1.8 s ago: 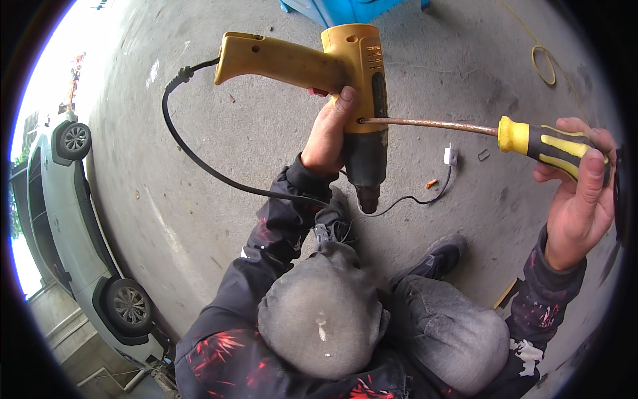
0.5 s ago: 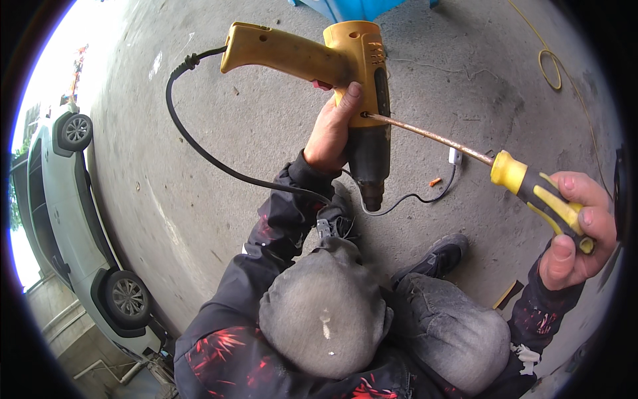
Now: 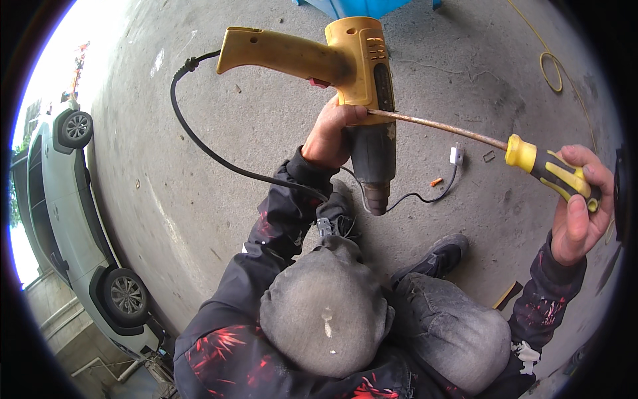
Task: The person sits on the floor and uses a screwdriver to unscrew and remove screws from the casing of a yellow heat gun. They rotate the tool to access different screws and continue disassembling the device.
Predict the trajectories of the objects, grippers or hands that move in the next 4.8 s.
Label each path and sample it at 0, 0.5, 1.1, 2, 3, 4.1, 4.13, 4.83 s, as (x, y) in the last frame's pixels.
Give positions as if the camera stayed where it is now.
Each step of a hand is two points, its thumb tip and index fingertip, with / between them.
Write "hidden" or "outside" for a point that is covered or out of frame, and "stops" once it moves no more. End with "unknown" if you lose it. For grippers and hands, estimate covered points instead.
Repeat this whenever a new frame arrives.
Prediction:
yellow and black screwdriver: (518, 152) (521, 159) (512, 146) (515, 143) (515, 150) (518, 175) (518, 174) (517, 159)
left hand: (358, 107)/(380, 91) (355, 108)/(379, 92) (349, 101)/(365, 88) (353, 104)/(366, 88) (348, 104)/(359, 87) (358, 110)/(361, 87) (359, 110)/(361, 87) (361, 111)/(365, 91)
right hand: (574, 212)/(587, 168) (576, 227)/(587, 194) (584, 196)/(577, 150) (597, 176)/(583, 125) (583, 190)/(578, 147) (579, 218)/(584, 180) (579, 214)/(581, 179) (592, 184)/(576, 141)

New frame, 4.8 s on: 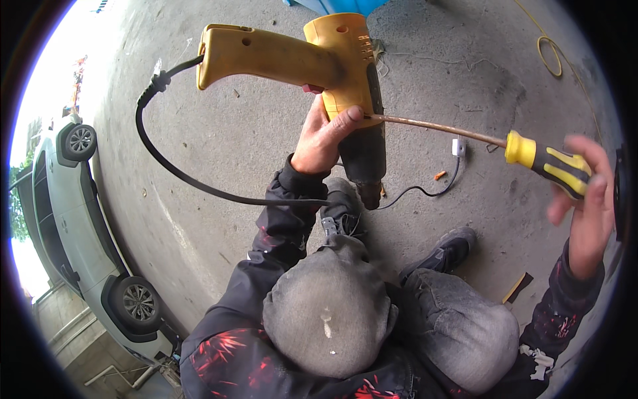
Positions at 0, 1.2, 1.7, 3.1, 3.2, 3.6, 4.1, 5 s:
yellow heat gun: (345, 74) (347, 76) (347, 78) (347, 79) (346, 78) (345, 76) (337, 78) (333, 80)
yellow and black screwdriver: (517, 149) (521, 150) (518, 160) (514, 155) (514, 157) (513, 156) (515, 155) (510, 197)
left hand: (355, 109)/(359, 88) (348, 107)/(350, 81) (349, 108)/(350, 82) (330, 98)/(348, 81) (325, 96)/(345, 81) (325, 96)/(343, 80) (323, 102)/(357, 84) (323, 109)/(360, 85)
right hand: (596, 171)/(578, 126) (593, 201)/(586, 149) (590, 194)/(581, 144) (589, 191)/(582, 145) (590, 186)/(579, 148) (577, 200)/(577, 153) (586, 166)/(571, 148) (580, 252)/(590, 205)

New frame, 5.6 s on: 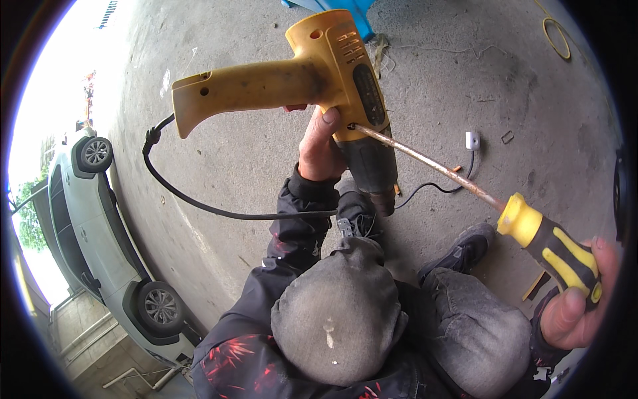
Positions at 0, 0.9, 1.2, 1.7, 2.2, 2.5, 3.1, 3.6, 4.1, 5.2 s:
yellow and black screwdriver: (515, 217) (522, 212) (515, 215) (503, 227) (521, 175) (524, 177) (527, 179) (520, 187) (520, 183) (512, 209)
right hand: (577, 300)/(605, 230) (590, 285)/(605, 223) (566, 308)/(599, 234) (544, 320)/(571, 296) (580, 239)/(593, 198) (580, 244)/(593, 210) (578, 242)/(596, 206) (572, 253)/(589, 234) (573, 251)/(589, 224) (558, 289)/(577, 283)

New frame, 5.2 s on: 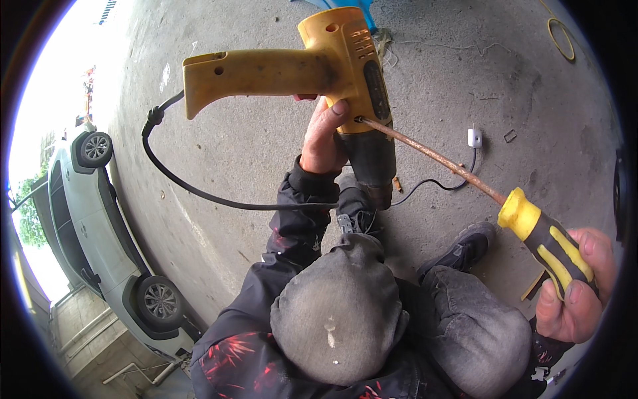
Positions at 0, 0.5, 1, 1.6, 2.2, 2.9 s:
yellow and black screwdriver: (516, 211) (514, 211) (513, 211) (512, 212) (517, 194) (528, 196)
left hand: (339, 105)/(358, 77) (338, 106)/(358, 77) (337, 105)/(357, 79) (340, 107)/(357, 78) (340, 107)/(358, 79) (322, 104)/(367, 84)

